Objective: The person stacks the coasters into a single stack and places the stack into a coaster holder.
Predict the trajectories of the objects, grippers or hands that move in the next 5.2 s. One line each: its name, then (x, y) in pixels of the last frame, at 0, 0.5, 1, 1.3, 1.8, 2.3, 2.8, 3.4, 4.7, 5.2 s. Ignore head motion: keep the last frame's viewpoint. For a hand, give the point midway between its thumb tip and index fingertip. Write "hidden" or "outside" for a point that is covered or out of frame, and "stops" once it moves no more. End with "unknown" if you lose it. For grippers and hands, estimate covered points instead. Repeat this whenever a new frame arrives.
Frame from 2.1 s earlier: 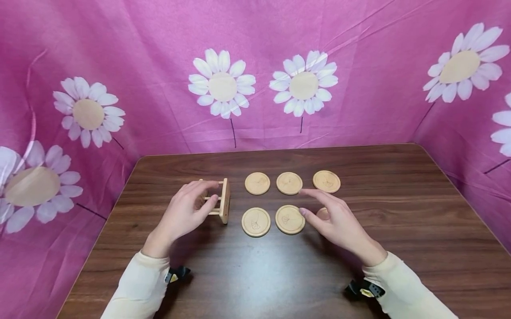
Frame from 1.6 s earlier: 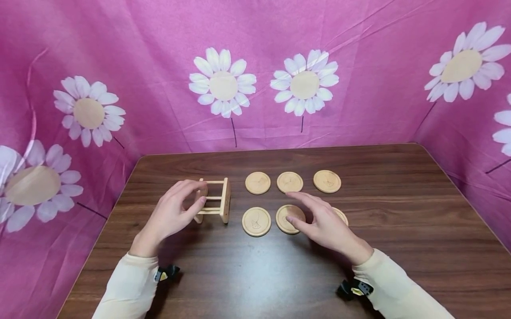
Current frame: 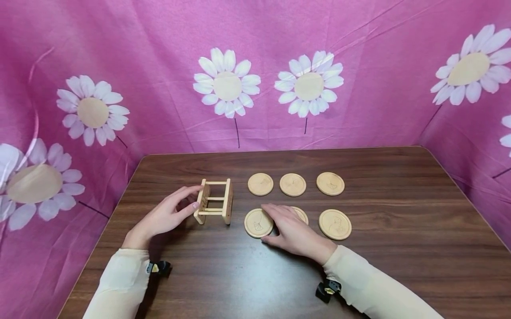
round wooden coaster: (259, 222) (258, 222) (261, 223) (264, 222) (278, 220) (289, 218) (293, 218) stops
right hand: (266, 223) (264, 225) (267, 225) (271, 224) (285, 221) (296, 220) (300, 221) (299, 221) (290, 201) (285, 195)

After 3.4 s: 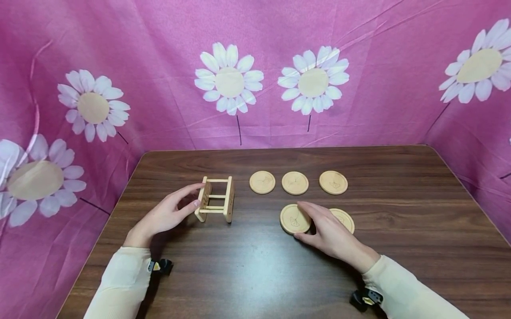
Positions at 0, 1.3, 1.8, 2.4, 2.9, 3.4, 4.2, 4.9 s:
right hand: (301, 220) (292, 200) (287, 194) (282, 189) (277, 185) (272, 183) stops

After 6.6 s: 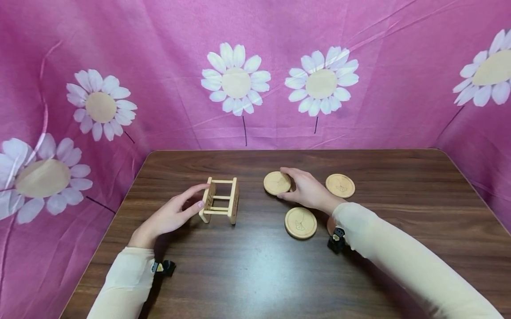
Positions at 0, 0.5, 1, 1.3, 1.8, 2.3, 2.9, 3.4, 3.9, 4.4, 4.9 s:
round wooden coaster: (277, 183) (285, 186) (292, 194) (295, 198) (300, 209) (302, 219) stops
right hand: (285, 182) (294, 186) (301, 194) (306, 199) (310, 210) (312, 220) (312, 223) (312, 222) (318, 204) (318, 195) (317, 187)

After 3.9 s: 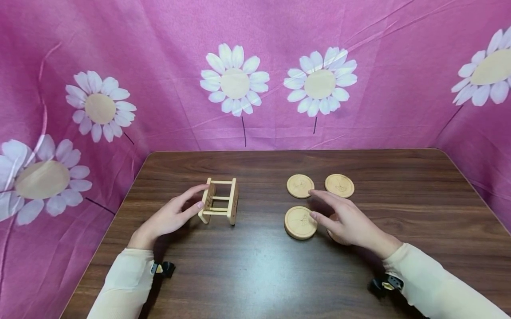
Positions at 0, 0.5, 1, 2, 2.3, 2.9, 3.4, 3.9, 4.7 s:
round wooden coaster: (300, 186) (300, 186) (300, 186) (300, 185) (300, 186) (302, 186) (305, 186) (308, 191) (304, 205)
right hand: (317, 204) (317, 195) (316, 187) (309, 185) (308, 185) (309, 184) (313, 185) (318, 192) (313, 207)

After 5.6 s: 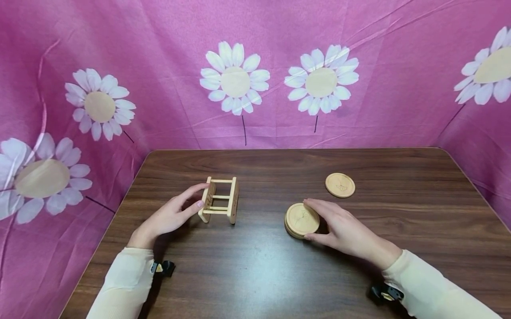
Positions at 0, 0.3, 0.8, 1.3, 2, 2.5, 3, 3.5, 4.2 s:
right hand: (312, 221) (311, 222) (312, 222) (316, 220) (339, 223) (349, 228) (355, 230) stops

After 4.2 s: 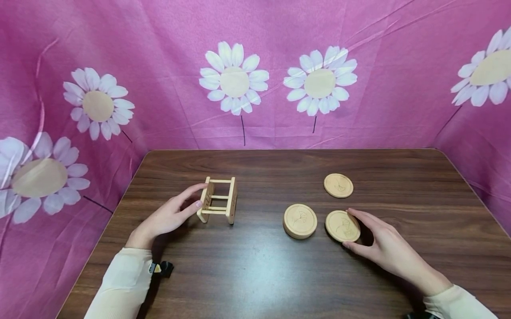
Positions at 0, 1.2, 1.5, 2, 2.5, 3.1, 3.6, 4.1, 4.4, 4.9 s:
round wooden coaster: (343, 227) (325, 220) (316, 220) (307, 219) (301, 218) stops
right hand: (353, 229) (336, 224) (327, 223) (318, 221) (312, 220) (311, 220) (328, 207) (342, 200) (348, 195) (351, 188)

